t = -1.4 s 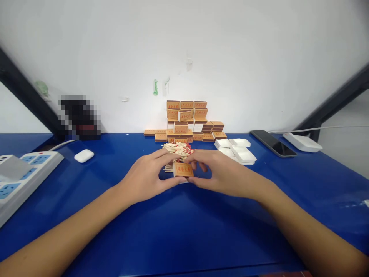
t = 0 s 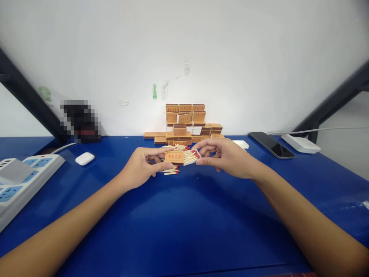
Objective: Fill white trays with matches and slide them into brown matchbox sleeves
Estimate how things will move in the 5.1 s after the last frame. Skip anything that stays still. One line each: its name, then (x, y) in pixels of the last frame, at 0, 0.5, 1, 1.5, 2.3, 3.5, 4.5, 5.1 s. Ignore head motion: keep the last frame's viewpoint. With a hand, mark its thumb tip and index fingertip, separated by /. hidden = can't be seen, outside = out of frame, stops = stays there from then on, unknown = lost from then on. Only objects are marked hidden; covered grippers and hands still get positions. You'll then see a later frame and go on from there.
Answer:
brown matchbox sleeve: (174, 157) (177, 154) (177, 151) (140, 137) (148, 140) stops
white matchbox tray: (226, 154) (226, 154) (226, 154) (226, 154) (224, 153) (183, 186) (187, 186) (188, 186)
left hand: (174, 165)/(173, 148) (174, 159)/(175, 147) (174, 156)/(174, 145) (142, 136)/(138, 132) (149, 145)/(146, 140) (183, 196)/(178, 184) stops
right hand: (195, 163)/(192, 152) (194, 160)/(193, 151) (181, 165)/(175, 149) (193, 156)/(188, 145) (225, 146)/(228, 149) (193, 159)/(192, 158) (197, 162)/(199, 159) (196, 167)/(199, 165)

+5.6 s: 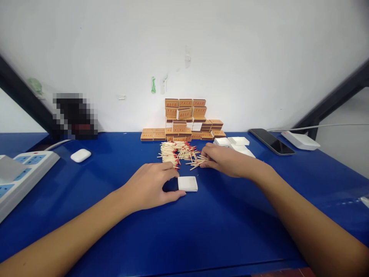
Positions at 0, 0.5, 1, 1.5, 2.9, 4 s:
bunch of red-tipped matches: (198, 160) (200, 159) (184, 179) (186, 181) (186, 181) (182, 180)
left hand: (184, 192)/(178, 182) (184, 191)/(178, 181) (184, 188)/(177, 179) (178, 191)/(171, 186) (187, 187)/(182, 177) (186, 187)/(183, 178)
right hand: (201, 163)/(207, 163) (202, 158)/(207, 158) (189, 179)/(192, 181) (195, 178)/(196, 175) (197, 173)/(200, 178) (186, 181)/(187, 183)

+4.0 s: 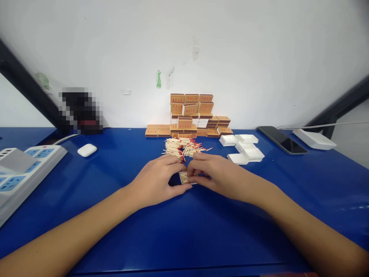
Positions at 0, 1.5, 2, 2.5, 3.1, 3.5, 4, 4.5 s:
left hand: (191, 184)/(188, 176) (188, 184)/(187, 176) (188, 184)/(187, 177) (185, 183)/(186, 175) (188, 185)/(190, 163) (187, 186)/(190, 161) (187, 184)/(189, 162) (187, 184)/(189, 164)
right hand: (191, 178)/(192, 181) (190, 175)/(196, 182) (186, 179)/(192, 182) (190, 178)/(193, 181) (191, 174)/(193, 181) (199, 168)/(199, 174) (197, 166)/(198, 171) (205, 163)/(209, 166)

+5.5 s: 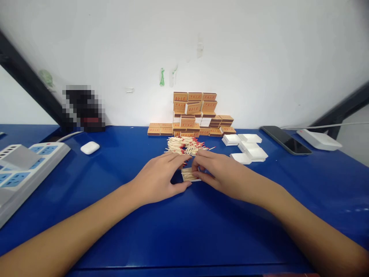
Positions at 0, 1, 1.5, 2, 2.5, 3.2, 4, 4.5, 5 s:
right hand: (197, 171)/(198, 175) (194, 171)/(196, 173) (191, 174)/(195, 177) (197, 168)/(197, 173) (212, 159)/(215, 160) (211, 157)/(215, 162) (197, 173)/(200, 177) (205, 155)/(209, 158) (193, 173)/(194, 177)

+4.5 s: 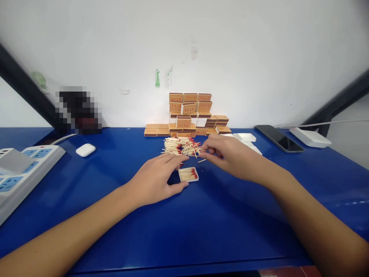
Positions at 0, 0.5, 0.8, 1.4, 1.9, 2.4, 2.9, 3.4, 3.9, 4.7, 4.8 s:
right hand: (201, 154)/(205, 158) (189, 173)/(190, 177) (200, 156)/(201, 160) (190, 174)/(192, 177) (212, 157)/(216, 160) (186, 175)/(189, 177) (191, 171)/(192, 174) (193, 154)/(200, 155) (206, 155)/(210, 159) (198, 153)/(205, 157) (201, 154)/(206, 158)

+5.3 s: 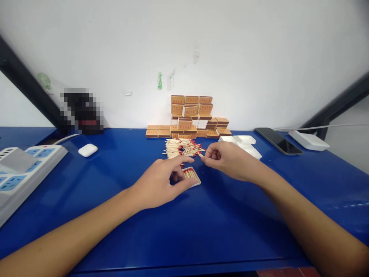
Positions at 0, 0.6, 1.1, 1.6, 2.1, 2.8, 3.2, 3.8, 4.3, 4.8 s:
single red-tipped match: (202, 155) hidden hidden hidden hidden hidden hidden hidden hidden (197, 200)
left hand: (196, 181)/(195, 163) (191, 186)/(198, 159) (191, 187)/(196, 159) (188, 183)/(197, 159) (185, 179)/(198, 155) (191, 187)/(198, 160) (192, 187)/(197, 161) (185, 180)/(198, 159) (195, 188)/(194, 162) (197, 202)/(194, 163)
right hand: (204, 160)/(210, 164) (195, 179)/(201, 179) (192, 179)/(197, 180) (191, 176)/(201, 179) (196, 170)/(202, 177) (191, 177)/(197, 180) (191, 178)/(198, 180) (197, 172)/(201, 175) (202, 181)/(207, 181) (210, 200)/(207, 204)

